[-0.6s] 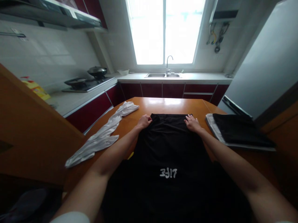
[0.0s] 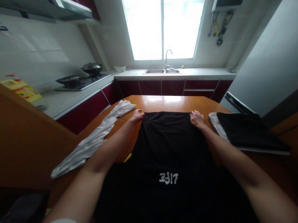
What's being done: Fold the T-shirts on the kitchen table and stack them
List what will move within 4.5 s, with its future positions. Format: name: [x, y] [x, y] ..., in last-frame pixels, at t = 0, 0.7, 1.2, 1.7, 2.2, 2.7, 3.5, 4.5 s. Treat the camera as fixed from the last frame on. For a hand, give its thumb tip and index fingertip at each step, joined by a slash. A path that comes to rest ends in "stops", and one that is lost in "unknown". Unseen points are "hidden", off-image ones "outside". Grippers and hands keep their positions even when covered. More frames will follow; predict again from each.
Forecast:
black T-shirt with white and yellow print: [169, 159] [169, 155] [168, 154] [169, 153] [168, 149] [169, 148] [169, 154] [169, 154]
left hand: [144, 113]/[142, 111] [155, 114]/[154, 110] [149, 113]/[147, 110] [149, 108]/[147, 106] [148, 106]/[146, 102] [160, 111]/[157, 107] [164, 114]/[163, 108] [161, 182]/[165, 164]
right hand: [191, 114]/[191, 112] [187, 113]/[191, 110] [190, 114]/[194, 112] [192, 104]/[195, 105] [195, 104]/[198, 102] [186, 111]/[190, 109] [181, 120]/[180, 114] [187, 197]/[185, 172]

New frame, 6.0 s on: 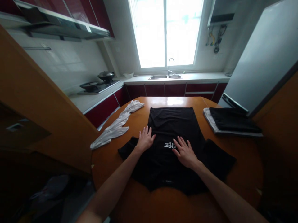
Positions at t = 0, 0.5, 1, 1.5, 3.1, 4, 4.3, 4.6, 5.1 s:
left hand: [155, 134]/[152, 127] [156, 112]/[155, 109] [158, 111]/[157, 108] [163, 112]/[162, 109] unknown
right hand: [173, 149]/[173, 139] [174, 148]/[174, 139] [189, 113]/[190, 110] unknown

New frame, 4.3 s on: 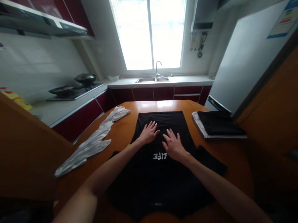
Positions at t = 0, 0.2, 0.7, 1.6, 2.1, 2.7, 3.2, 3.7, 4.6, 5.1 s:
black T-shirt with white and yellow print: [161, 149] [161, 149] [161, 149] [161, 149] [161, 149] [161, 149] [162, 149] [162, 156] [163, 152] [163, 152]
left hand: [159, 131]/[158, 124] [161, 137]/[159, 129] [159, 136]/[158, 129] [156, 132]/[152, 127] [152, 126]/[147, 122] [146, 126]/[143, 121] [106, 166]/[100, 171] [118, 163]/[119, 158] [125, 147]/[130, 140] [143, 159]/[145, 148]
right hand: [163, 142]/[162, 134] [168, 147]/[169, 138] stops

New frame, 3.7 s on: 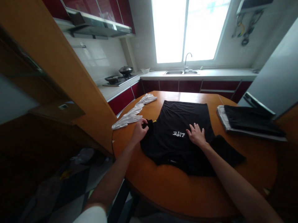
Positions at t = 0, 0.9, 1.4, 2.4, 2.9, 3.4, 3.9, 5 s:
left hand: [147, 127]/[148, 125] [153, 119]/[156, 115] [164, 131]/[166, 124] [171, 129]/[173, 124] [171, 131]/[172, 126] [170, 130]/[172, 126] [160, 126]/[167, 123] [169, 133]/[169, 125]
right hand: [187, 129]/[190, 125] [187, 130]/[190, 125] [188, 130]/[190, 125] [234, 139]/[238, 140] [223, 141]/[223, 140] [205, 139]/[198, 133] [195, 137]/[195, 129] [192, 136]/[197, 127]

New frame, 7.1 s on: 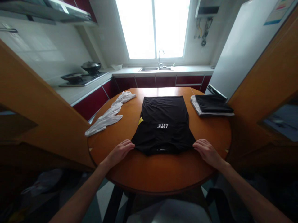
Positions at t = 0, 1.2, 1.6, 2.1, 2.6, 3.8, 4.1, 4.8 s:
black T-shirt with white and yellow print: [163, 124] [162, 124] [162, 123] [162, 123] [162, 123] [162, 130] [162, 129] [162, 128]
left hand: [133, 148]/[135, 149] [140, 120]/[140, 122] [147, 129]/[149, 123] [135, 147]/[138, 140] [133, 144]/[136, 144] [139, 119]/[139, 121] [139, 118]/[140, 117] [135, 136]/[135, 130]
right hand: [195, 147]/[192, 149] [183, 116]/[183, 117] [179, 124]/[177, 120] [188, 142]/[184, 135] [192, 138]/[190, 140] [180, 114]/[180, 116] [179, 114]/[180, 113] [171, 121]/[172, 116]

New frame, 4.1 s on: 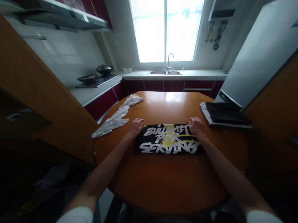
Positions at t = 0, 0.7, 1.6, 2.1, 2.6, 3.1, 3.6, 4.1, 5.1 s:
black T-shirt with white and yellow print: [168, 139] [169, 139] [169, 139] [169, 139] [169, 139] [169, 139] [168, 138] [157, 138] [150, 138]
left hand: [146, 124]/[146, 122] [140, 143]/[140, 137] [142, 136]/[145, 132] [166, 134]/[165, 126] [141, 129]/[138, 130] [142, 134]/[138, 134] [142, 125]/[139, 126] [168, 132]/[167, 124] [144, 137]/[145, 127]
right hand: [188, 122]/[188, 121] [179, 130]/[180, 125] [174, 133]/[174, 126] [169, 135]/[169, 128] [171, 132]/[173, 124] [173, 130]/[173, 127] [194, 133]/[195, 131] [166, 137]/[169, 123] [162, 155]/[154, 145]

